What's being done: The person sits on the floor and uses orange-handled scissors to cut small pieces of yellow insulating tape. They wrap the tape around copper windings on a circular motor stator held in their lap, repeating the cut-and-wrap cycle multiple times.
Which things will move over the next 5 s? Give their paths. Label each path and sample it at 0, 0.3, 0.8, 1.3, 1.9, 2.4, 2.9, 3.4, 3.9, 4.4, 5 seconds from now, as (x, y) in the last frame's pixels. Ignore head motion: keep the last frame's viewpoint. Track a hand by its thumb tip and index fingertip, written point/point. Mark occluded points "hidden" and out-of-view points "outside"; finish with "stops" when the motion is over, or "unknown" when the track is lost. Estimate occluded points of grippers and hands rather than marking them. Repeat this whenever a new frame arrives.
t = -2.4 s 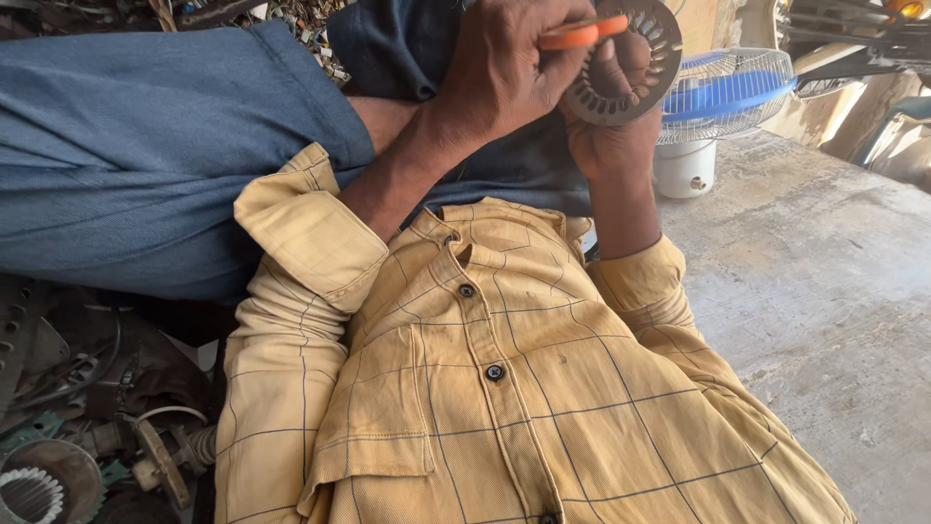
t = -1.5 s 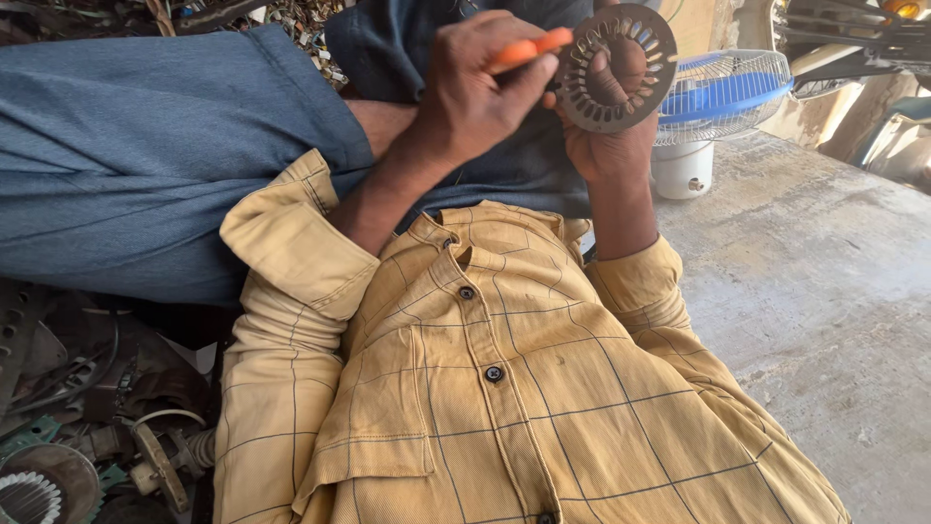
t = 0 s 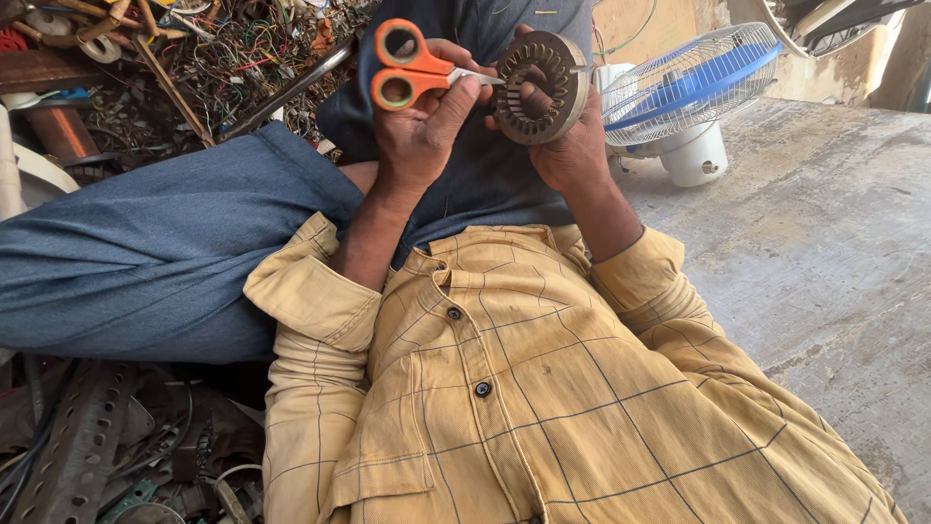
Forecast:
orange-handled scissors: (431, 73) (442, 81) (407, 63) (438, 76) (517, 156) (467, 135) (333, 47) (358, 100) (366, 103) (398, 84) (427, 78)
round slotted metal motor stator: (541, 87) (537, 88) (541, 82) (543, 81) (539, 79) (536, 101) (529, 108) (524, 96) (520, 101) (515, 100) (517, 94)
left hand: (471, 82)/(466, 61) (481, 84)/(480, 70) (457, 63)/(455, 52) (479, 74)/(475, 63) (493, 140)/(498, 102) (479, 143)/(487, 100) (397, 47)/(399, 46) (425, 62)/(415, 56) (420, 74)/(411, 80) (450, 86)/(461, 80) (474, 77)/(462, 71)
right hand: (526, 86)/(525, 31) (525, 88)/(523, 34) (527, 86)/(529, 34) (526, 87)/(520, 41) (537, 93)/(528, 70) (576, 76)/(505, 87) (511, 101)/(499, 53) (514, 88)/(503, 47) (512, 82)/(493, 71) (506, 85)/(492, 66) (507, 79)/(504, 52)

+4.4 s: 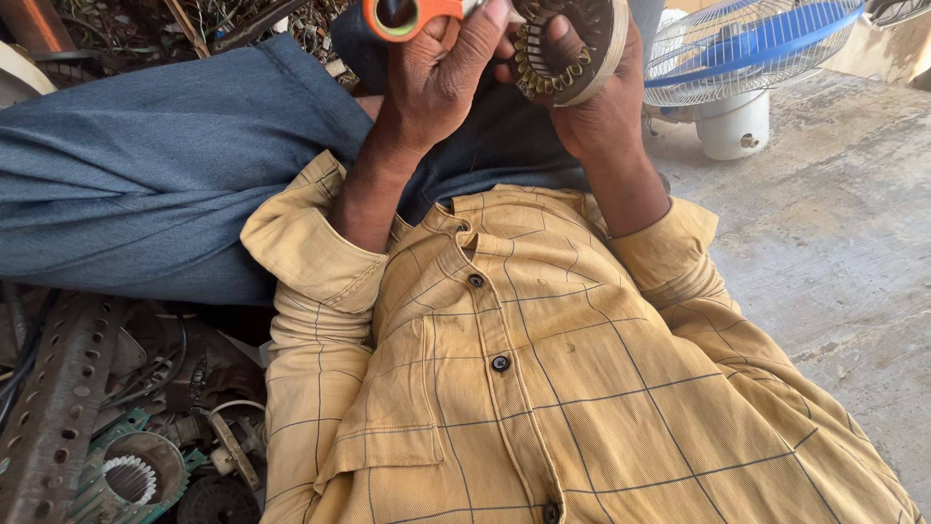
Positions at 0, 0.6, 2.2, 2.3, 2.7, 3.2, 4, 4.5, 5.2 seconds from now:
orange-handled scissors: (436, 6) (472, 2) (557, 200) (555, 194) (556, 186) (525, 109) (484, 91) (488, 82) (500, 69)
round slotted metal motor stator: (572, 44) (573, 37) (632, 24) stops
small piece of yellow insulating tape: hidden hidden hidden hidden hidden hidden (438, 15) (456, 12) outside
left hand: (499, 17)/(511, 10) (528, 9)/outside unknown
right hand: (565, 23)/outside (564, 17)/outside (573, 222)/(560, 203) (580, 224)/(567, 200) (585, 212)/(580, 179) (520, 166)/(504, 84) (486, 154)/(456, 69) (489, 139)/(463, 58) (495, 133)/(473, 41)

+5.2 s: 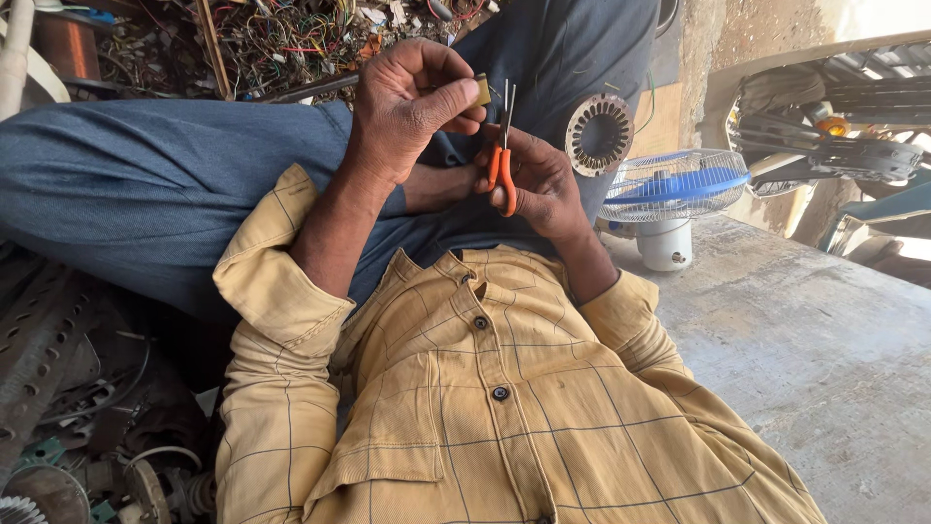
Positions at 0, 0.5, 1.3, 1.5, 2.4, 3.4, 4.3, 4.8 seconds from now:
orange-handled scissors: (503, 154) (496, 164) (491, 161) (491, 161) (508, 173) (561, 274) stops
left hand: (469, 81)/(468, 70) (476, 89)/(471, 78) (476, 88)/(469, 76) (478, 90)/(470, 77) (471, 92)/(468, 71) (556, 197)/(559, 186) (586, 178)/(587, 168) (591, 177)/(589, 173)
right hand: (494, 198)/(489, 130) (490, 205)/(480, 138) (484, 204)/(478, 136) (484, 204)/(479, 137) (524, 214)/(517, 163) (561, 195)/(558, 190) (608, 189)/(607, 173) (604, 190)/(605, 178)

